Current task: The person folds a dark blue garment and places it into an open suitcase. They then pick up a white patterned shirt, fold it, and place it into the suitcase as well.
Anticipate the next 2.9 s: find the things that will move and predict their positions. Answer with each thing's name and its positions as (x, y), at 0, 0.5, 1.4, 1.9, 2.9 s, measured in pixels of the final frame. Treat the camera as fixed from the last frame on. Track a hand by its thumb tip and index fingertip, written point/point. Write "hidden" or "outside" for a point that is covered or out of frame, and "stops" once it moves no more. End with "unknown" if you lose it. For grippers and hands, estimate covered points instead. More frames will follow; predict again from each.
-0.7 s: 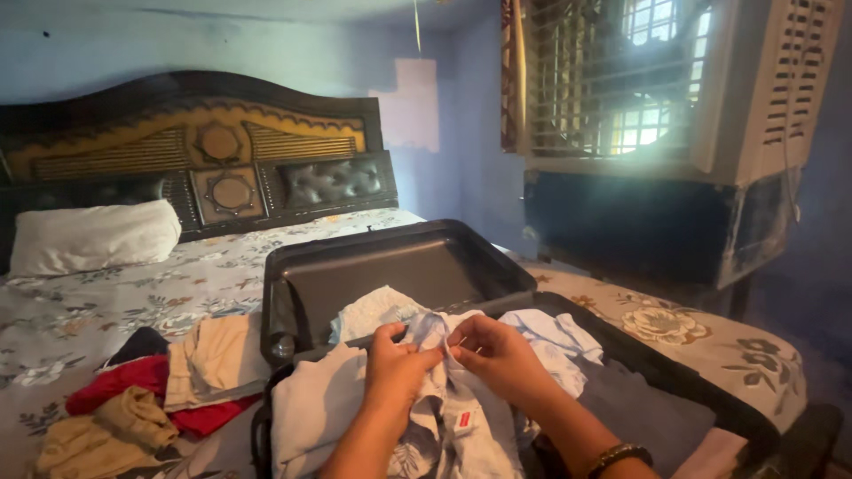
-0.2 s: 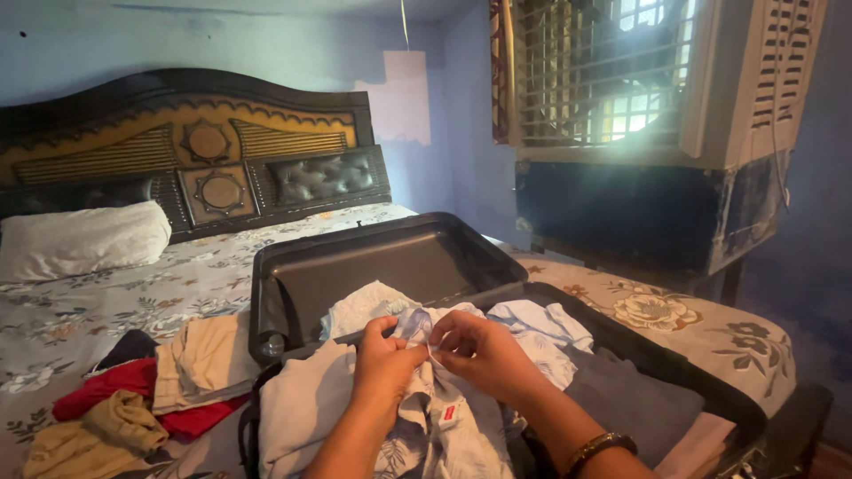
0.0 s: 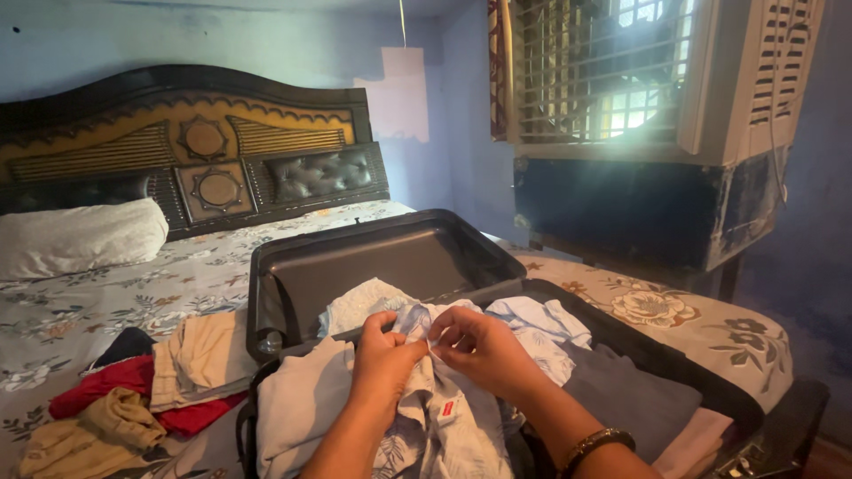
left hand: (423, 345)/(396, 317) (429, 342)/(392, 301) (424, 339)/(392, 291) (425, 335)/(399, 293) (392, 316)/(390, 300)
right hand: (435, 351)/(435, 340) (436, 351)/(436, 339) (442, 337)/(439, 329) (444, 337)/(447, 328) (446, 332)/(443, 346)

